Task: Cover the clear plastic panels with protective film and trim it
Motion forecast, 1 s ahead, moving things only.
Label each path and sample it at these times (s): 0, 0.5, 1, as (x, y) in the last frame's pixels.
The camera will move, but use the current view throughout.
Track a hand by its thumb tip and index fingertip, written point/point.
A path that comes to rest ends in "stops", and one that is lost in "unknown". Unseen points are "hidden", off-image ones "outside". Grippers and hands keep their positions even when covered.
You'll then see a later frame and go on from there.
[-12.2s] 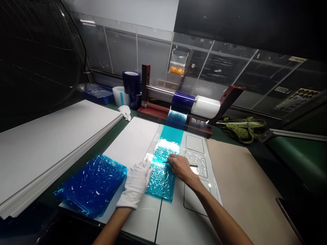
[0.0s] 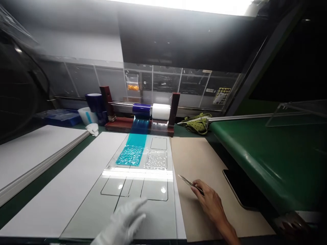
slim metal craft knife: (191, 184) (177, 169) (185, 164)
clear film strip on white roll: (157, 158) (156, 154) (156, 139)
left hand: (145, 209)/(147, 191) (161, 176)/(160, 159) (151, 157)/(159, 154)
right hand: (194, 187)/(193, 189) (179, 169)/(179, 172) (187, 165)/(186, 167)

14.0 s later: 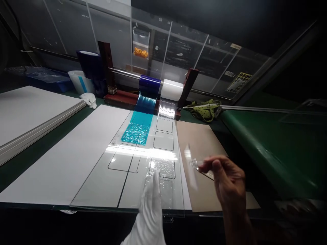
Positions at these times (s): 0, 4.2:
slim metal craft knife: (205, 174) outside
clear plastic panel: (156, 201) outside
left hand: (185, 234)/(166, 179) outside/(147, 207)
right hand: (212, 162)/(205, 161) outside

